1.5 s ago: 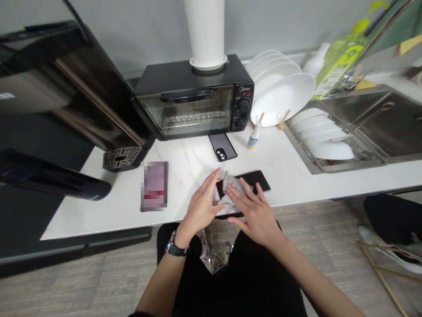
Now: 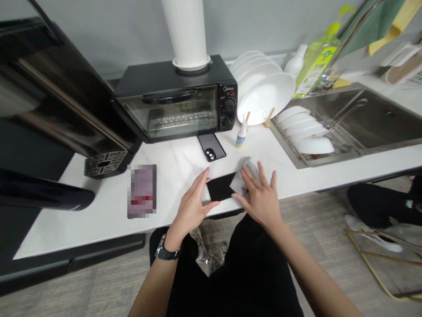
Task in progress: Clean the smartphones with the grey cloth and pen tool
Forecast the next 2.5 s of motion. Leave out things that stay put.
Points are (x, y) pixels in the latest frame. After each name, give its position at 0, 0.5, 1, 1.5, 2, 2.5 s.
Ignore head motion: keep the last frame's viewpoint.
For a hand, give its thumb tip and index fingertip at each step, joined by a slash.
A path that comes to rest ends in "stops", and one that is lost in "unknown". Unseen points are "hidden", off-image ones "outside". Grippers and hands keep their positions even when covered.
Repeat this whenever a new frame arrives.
grey cloth: (245, 178) (232, 182) (214, 189) (247, 184) (231, 178) (268, 161)
right hand: (229, 200)/(235, 175) (223, 208)/(229, 177) (216, 219)/(217, 188) (228, 206)/(233, 179) (219, 203)/(224, 177) (258, 172)/(266, 155)

